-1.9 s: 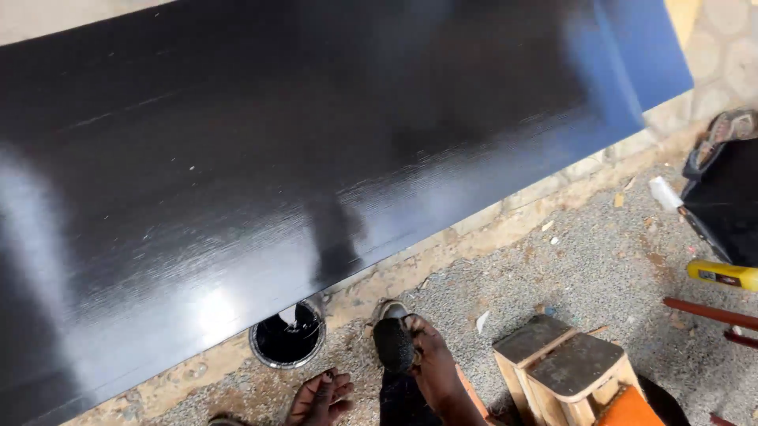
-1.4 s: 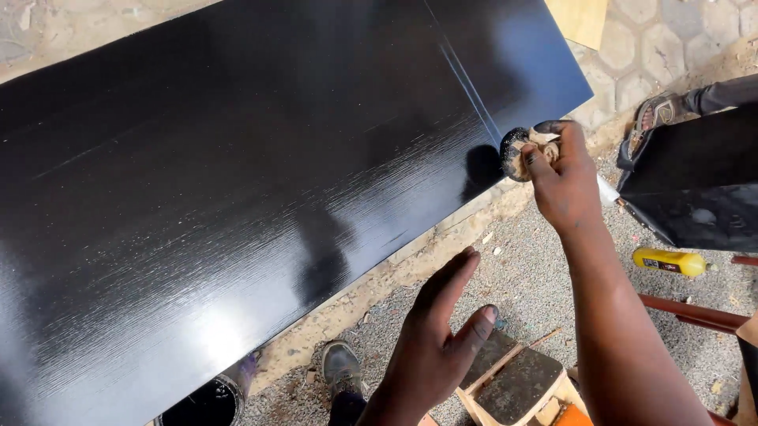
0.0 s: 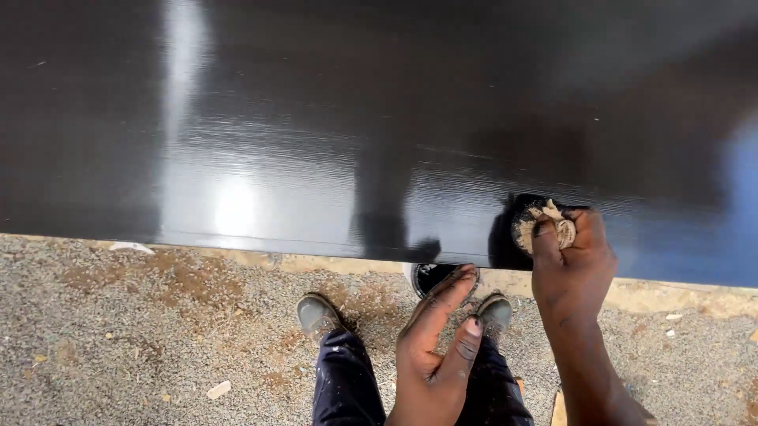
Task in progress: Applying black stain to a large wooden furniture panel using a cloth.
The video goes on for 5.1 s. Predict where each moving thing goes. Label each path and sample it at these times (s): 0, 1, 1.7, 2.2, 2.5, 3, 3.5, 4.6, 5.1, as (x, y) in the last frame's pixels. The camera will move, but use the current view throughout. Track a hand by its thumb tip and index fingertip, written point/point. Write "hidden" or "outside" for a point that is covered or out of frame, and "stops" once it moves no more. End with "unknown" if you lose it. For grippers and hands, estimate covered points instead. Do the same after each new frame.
stain-soaked cloth pad: (542, 225) outside (382, 305) (439, 265) (435, 257) (439, 275) (438, 283) (430, 282) (539, 334)
left hand: (474, 318)/(474, 276) outside (296, 328)/(304, 312) (417, 307)/(408, 296) (418, 305)/(411, 292) (400, 296)/(404, 287) (387, 297)/(403, 287) (389, 299)/(407, 290) (440, 334)/(444, 329)
right hand: (549, 222)/(556, 216) outside (386, 308)/(397, 292) (440, 266)/(449, 255) (438, 261)/(441, 251) (445, 268)/(442, 268) (447, 271)/(450, 271) (444, 277)/(441, 263) (546, 328)/(543, 323)

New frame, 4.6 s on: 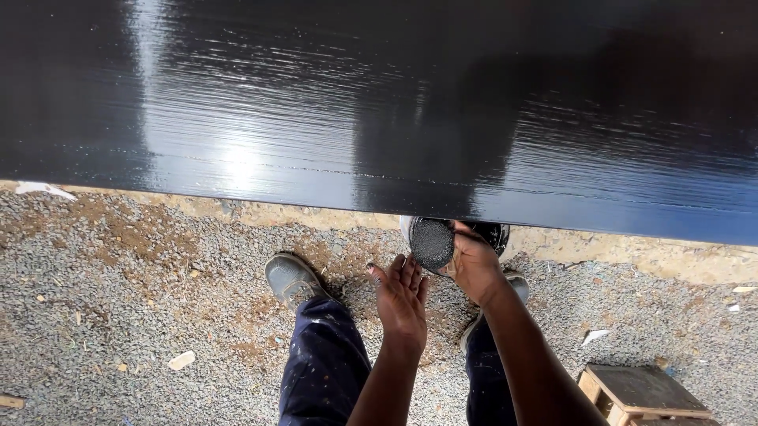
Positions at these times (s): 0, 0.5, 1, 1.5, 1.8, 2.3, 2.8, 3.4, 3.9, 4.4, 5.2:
stain-soaked cloth pad: (434, 244) (612, 339) outside outside outside outside outside hidden (314, 313) (462, 221) (459, 235)
left hand: (372, 269)/(400, 255) (445, 314)/(450, 306) outside unknown
right hand: (453, 239)/(450, 218) (626, 329)/(619, 320) outside outside outside outside outside unknown

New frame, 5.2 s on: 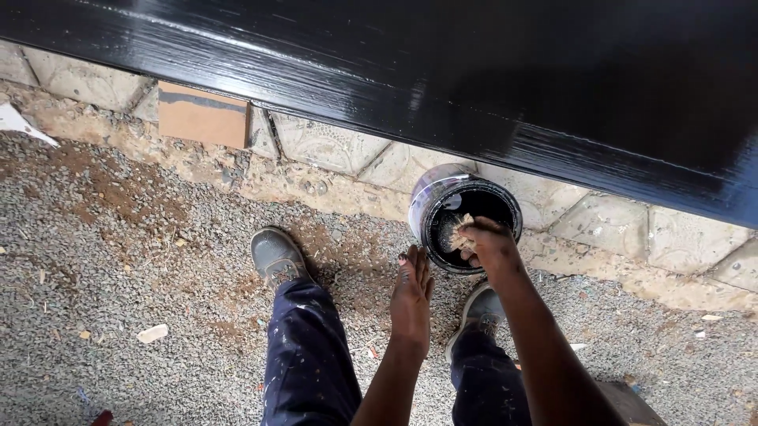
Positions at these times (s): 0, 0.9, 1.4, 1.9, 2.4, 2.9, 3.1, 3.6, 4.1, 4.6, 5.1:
stain-soaked cloth pad: (457, 234) (439, 239) (462, 245) (452, 241) (438, 231) (467, 239) (460, 238) (598, 340) outside outside outside
left hand: (399, 259)/(414, 245) (387, 264)/(408, 250) (387, 266)/(407, 251) (385, 265)/(407, 250) (393, 269)/(411, 255) (391, 271)/(409, 252) (390, 271)/(406, 252) (458, 318)/(464, 313) outside unknown
right hand: (460, 229)/(458, 229) (435, 238)/(449, 221) (487, 241)/(479, 243) (459, 239)/(471, 222) (430, 239)/(444, 221) (480, 241)/(483, 219) (475, 248)/(474, 237) (635, 340)/(577, 316) outside outside outside

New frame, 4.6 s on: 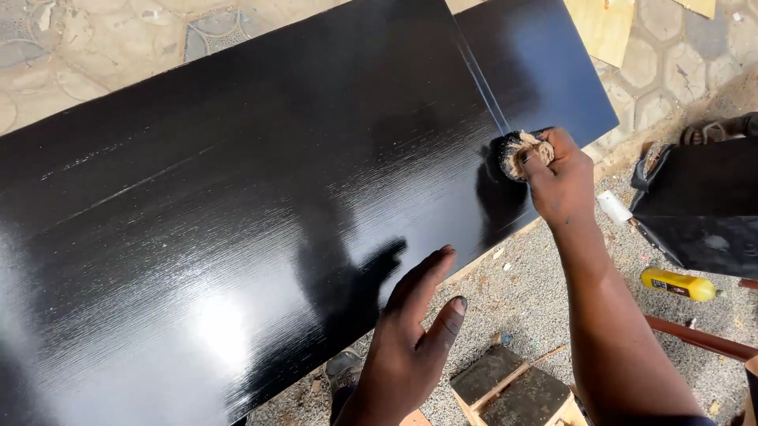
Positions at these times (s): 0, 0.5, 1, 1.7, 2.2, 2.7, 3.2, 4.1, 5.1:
stain-soaked cloth pad: (522, 155) (368, 244) outside outside outside outside (231, 384) (221, 415) (224, 398)
left hand: (457, 305)/(451, 253) (270, 422)/(281, 356) outside outside outside outside outside outside outside
right hand: (527, 154)/(528, 155) (375, 245)/(377, 235) outside outside outside outside (229, 386)/(231, 371) (215, 412)/(220, 408) (221, 395)/(226, 393)

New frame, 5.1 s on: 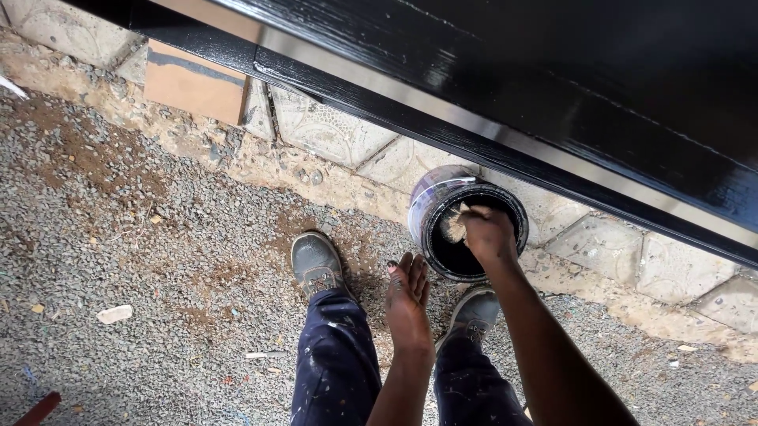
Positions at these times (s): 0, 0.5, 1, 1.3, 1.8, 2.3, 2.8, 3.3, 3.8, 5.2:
stain-soaked cloth pad: (455, 224) (453, 251) (450, 241) (449, 250) (457, 246) (441, 244) (443, 250) (458, 248) (504, 293) outside
left hand: (390, 268)/(409, 254) (382, 272)/(408, 258) (375, 273)/(406, 260) (375, 277)/(406, 261) (379, 275)/(408, 261) (383, 266)/(407, 257) (377, 264)/(402, 254) (378, 271)/(405, 260) (379, 288)/(400, 276) unknown
right hand: (459, 219)/(458, 221) (459, 246)/(460, 240) (452, 241)/(474, 223) (448, 241)/(458, 225) (462, 241)/(468, 239) (447, 248)/(469, 220) (438, 247)/(445, 237) (463, 270)/(472, 266) (494, 292)/(480, 274) outside

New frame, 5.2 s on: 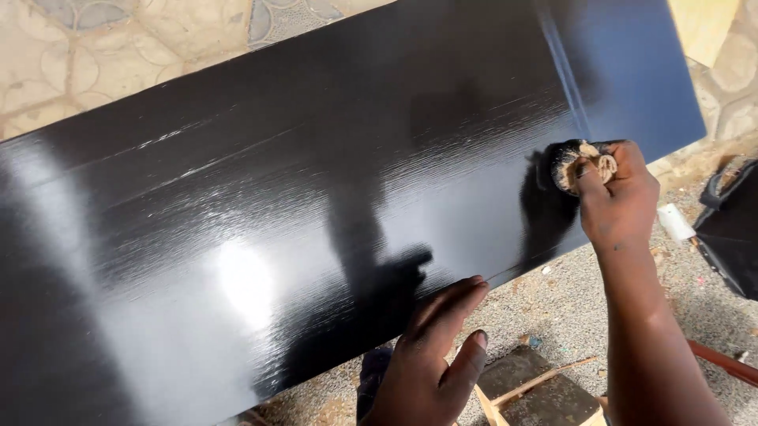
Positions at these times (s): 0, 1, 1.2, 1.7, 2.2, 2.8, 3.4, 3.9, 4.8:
stain-soaked cloth pad: (579, 167) outside outside outside outside (267, 278) (630, 134) (473, 179) outside
left hand: (478, 336)/(482, 285) outside outside outside outside outside/(159, 403) (470, 313)/(470, 272) (353, 354)/(370, 308) outside
right hand: (587, 166)/(592, 166) outside outside outside outside (271, 295)/(282, 264) (634, 131)/(639, 132) (478, 174)/(490, 181) outside

